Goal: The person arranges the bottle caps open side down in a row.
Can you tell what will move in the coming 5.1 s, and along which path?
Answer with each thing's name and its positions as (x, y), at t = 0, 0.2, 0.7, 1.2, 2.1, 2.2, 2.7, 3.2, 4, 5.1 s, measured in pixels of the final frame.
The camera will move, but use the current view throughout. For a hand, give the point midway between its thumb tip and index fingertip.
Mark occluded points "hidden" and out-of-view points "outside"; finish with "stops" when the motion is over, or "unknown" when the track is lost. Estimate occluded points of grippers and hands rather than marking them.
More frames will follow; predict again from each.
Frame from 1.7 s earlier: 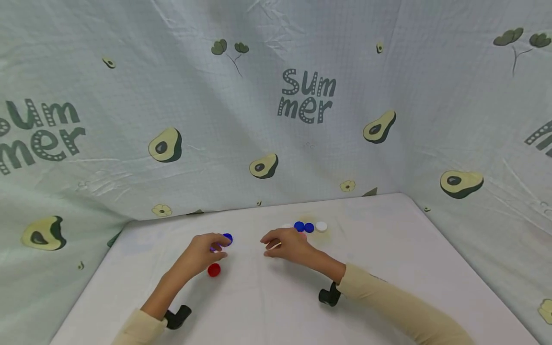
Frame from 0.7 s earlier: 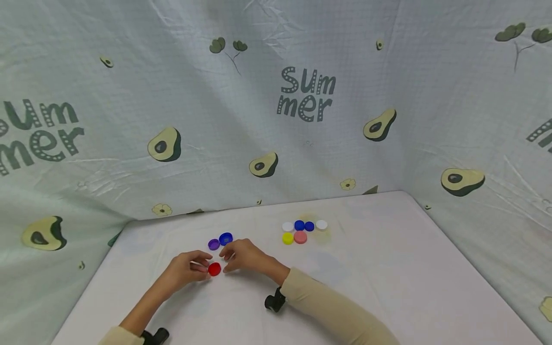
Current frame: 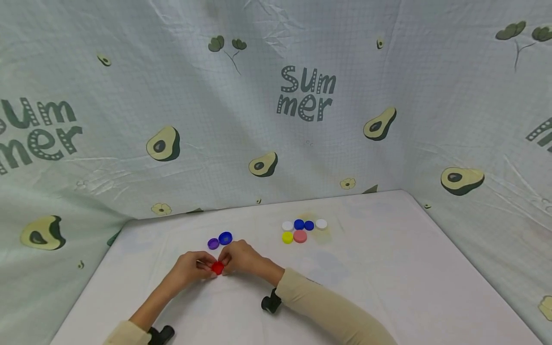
red bottle cap: (217, 267) (219, 266) (224, 257) (236, 249) (256, 244) (258, 243) (272, 236) (286, 225) (308, 216) (315, 226)
left hand: (212, 270) (214, 268) (217, 259) (229, 250) (251, 245) (254, 244) (267, 237) (280, 226) (302, 218) (309, 226)
right hand: (218, 269) (218, 269) (223, 258) (235, 250) (253, 246) (256, 245) (271, 239) (286, 227) (307, 218) (314, 228)

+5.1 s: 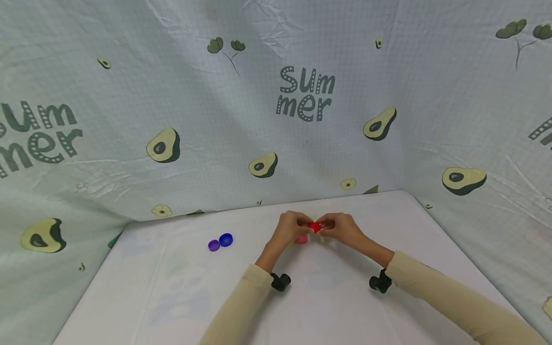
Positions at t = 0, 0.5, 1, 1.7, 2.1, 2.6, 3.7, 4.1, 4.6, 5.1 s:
large blue bottle cap: (226, 240) (226, 240) (226, 240) (226, 240) (226, 240) (226, 240) (226, 239) (228, 234) (233, 226) (242, 221)
left hand: (309, 227) (307, 233) (307, 236) (303, 235) (263, 236) (223, 235) (221, 240) (223, 236) (228, 227) (235, 221)
right hand: (314, 229) (312, 235) (312, 237) (312, 236) (292, 236) (246, 238) (227, 239) (227, 236) (233, 227) (241, 222)

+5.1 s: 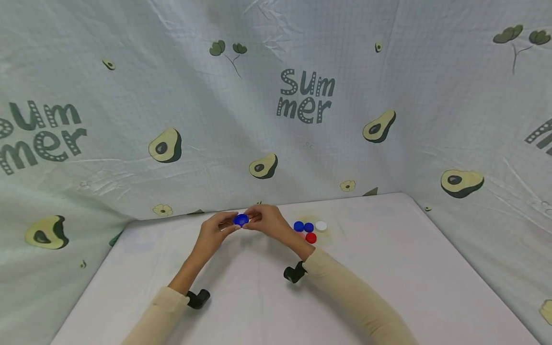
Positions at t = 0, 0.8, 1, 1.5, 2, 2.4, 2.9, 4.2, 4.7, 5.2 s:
large blue bottle cap: (241, 220) (258, 223) (265, 227) (278, 224) (290, 223) (303, 225) (316, 226) (329, 228) (326, 228) (323, 231)
left hand: (235, 221) (251, 224) (257, 227) (270, 224) (283, 224) (297, 227) (310, 226) (324, 228) (320, 228) (317, 232)
right hand: (240, 222) (259, 224) (264, 230) (279, 226) (289, 225) (302, 228) (315, 229) (328, 231) (325, 229) (322, 233)

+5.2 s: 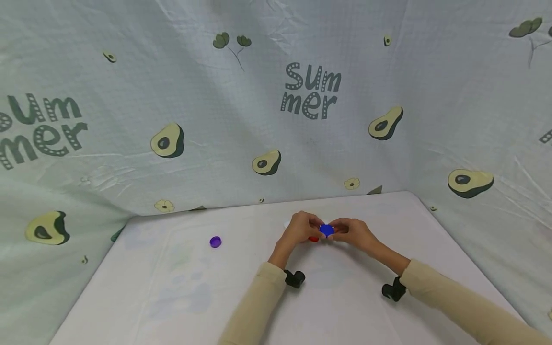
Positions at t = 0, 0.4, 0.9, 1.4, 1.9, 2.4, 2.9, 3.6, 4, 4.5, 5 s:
purple bottle cap: (216, 241) (216, 241) (216, 241) (216, 241) (216, 241) (216, 241) (216, 241) (216, 241) (217, 240) (221, 233) (234, 232)
left hand: (320, 230) (319, 232) (321, 235) (310, 224) (248, 232) (205, 242) (203, 240) (209, 243) (211, 243) (216, 235) (229, 232)
right hand: (325, 232) (325, 234) (325, 236) (322, 231) (281, 236) (235, 240) (218, 239) (215, 242) (215, 242) (220, 235) (233, 232)

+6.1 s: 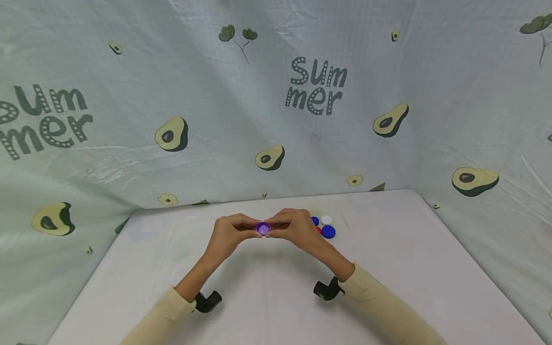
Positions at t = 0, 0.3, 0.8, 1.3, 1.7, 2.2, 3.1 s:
purple bottle cap: (264, 229) (275, 230) (286, 227) (291, 230) (297, 234) (294, 241) (292, 244)
left hand: (258, 229) (269, 231) (279, 229) (284, 228) (290, 235) (288, 241) (286, 245)
right hand: (262, 230) (273, 231) (285, 230) (289, 230) (294, 237) (294, 241) (291, 245)

